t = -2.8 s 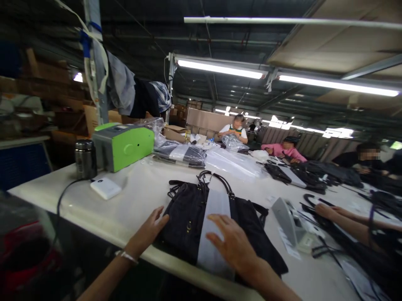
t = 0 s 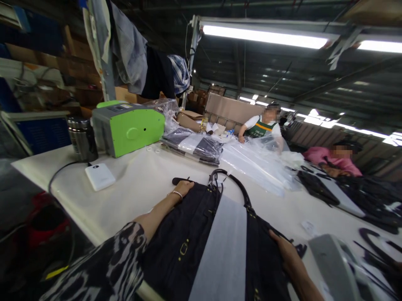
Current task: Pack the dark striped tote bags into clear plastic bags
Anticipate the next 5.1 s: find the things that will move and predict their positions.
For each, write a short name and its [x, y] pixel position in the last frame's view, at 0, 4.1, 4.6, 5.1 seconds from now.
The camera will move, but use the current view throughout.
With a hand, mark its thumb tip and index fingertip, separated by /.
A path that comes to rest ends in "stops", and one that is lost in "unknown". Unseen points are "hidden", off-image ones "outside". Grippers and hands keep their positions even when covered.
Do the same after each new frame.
dark tote bag with pale stripe: [221, 247] [239, 248] [240, 238] [243, 246]
left hand: [197, 185]/[194, 186] outside [198, 238]/[194, 243] outside

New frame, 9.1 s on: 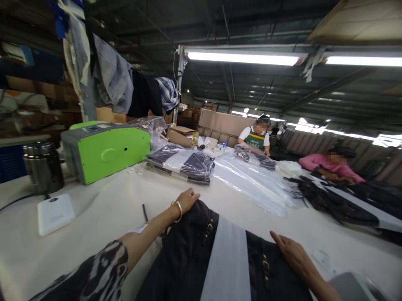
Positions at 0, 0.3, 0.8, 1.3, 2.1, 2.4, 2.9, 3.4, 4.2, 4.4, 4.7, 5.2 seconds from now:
dark tote bag with pale stripe: [226, 266] [221, 266] [221, 272] [220, 269] [215, 291] [218, 300] [219, 282] [219, 281] [223, 298] [222, 297] [222, 298] [222, 293]
left hand: [197, 194]/[194, 198] [193, 198]/[194, 199] [211, 205]/[210, 197] [203, 207]/[201, 200] [205, 205]/[203, 198] [193, 220]/[192, 205] [167, 263]/[173, 243] [169, 275]/[177, 251] outside outside outside outside

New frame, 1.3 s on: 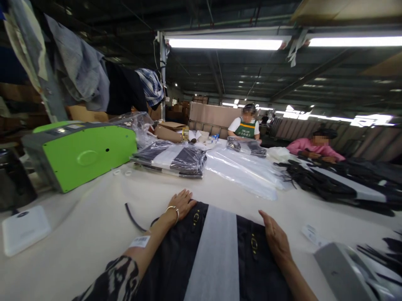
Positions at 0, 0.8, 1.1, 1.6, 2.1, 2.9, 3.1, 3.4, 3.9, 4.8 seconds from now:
dark tote bag with pale stripe: [215, 259] [212, 280] [214, 290] [214, 272] [214, 272] [215, 291] [215, 289] [214, 291] [213, 287] [213, 287]
left hand: [195, 201]/[193, 195] [196, 199]/[195, 192] [183, 216]/[183, 201] [157, 264]/[164, 242] [159, 276]/[168, 250] outside outside outside outside outside
right hand: [265, 221]/[258, 213] [262, 219]/[258, 213] [279, 241]/[279, 224] [280, 288]/[279, 268] outside/[283, 292] outside outside outside outside outside

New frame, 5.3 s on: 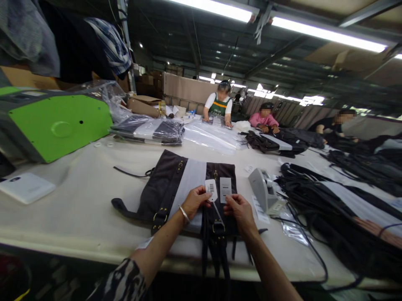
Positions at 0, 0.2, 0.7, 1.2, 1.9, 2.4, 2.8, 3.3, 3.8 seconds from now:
left hand: [214, 194]/[212, 194] [214, 194]/[212, 193] [214, 193]/[210, 194] [218, 210]/[219, 204] [214, 183]/[221, 183] [204, 193]/[205, 186] [203, 206]/[212, 206] [214, 177]/[211, 177] [206, 180]/[202, 178]
right hand: [226, 195]/[228, 198] [218, 201]/[222, 195] [223, 195]/[221, 197] [226, 193]/[225, 195] [219, 189]/[220, 192] [215, 195]/[215, 191] [218, 197]/[218, 191] [219, 192]/[217, 191] [207, 184]/[207, 182]

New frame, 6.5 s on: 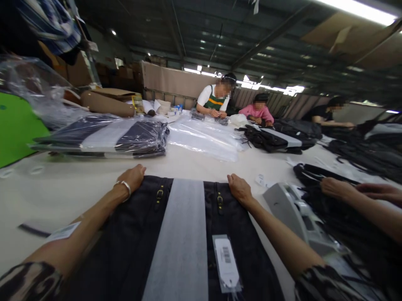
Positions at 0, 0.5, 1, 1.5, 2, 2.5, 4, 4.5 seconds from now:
dark tote bag with pale stripe: [182, 242] [178, 234] [179, 244] [179, 251] [179, 261] [181, 252] [185, 234] [180, 212]
left hand: [145, 169]/[143, 175] [150, 163]/[147, 163] [105, 238]/[118, 219] [58, 278]/[80, 250] outside [85, 287]/[91, 263] [208, 206]/[202, 187] [205, 212]/[201, 189]
right hand: [229, 177]/[229, 182] [228, 169]/[231, 166] [246, 228]/[243, 205] [263, 265]/[255, 238] unknown

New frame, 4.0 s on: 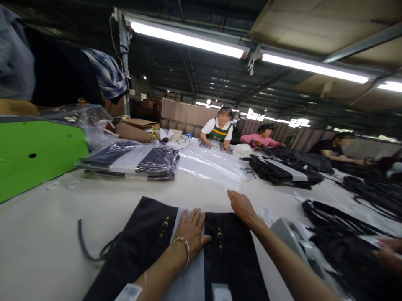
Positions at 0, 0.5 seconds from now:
dark tote bag with pale stripe: [187, 263] [184, 238]
right hand: [230, 193]/[227, 192] [224, 180]/[226, 176]

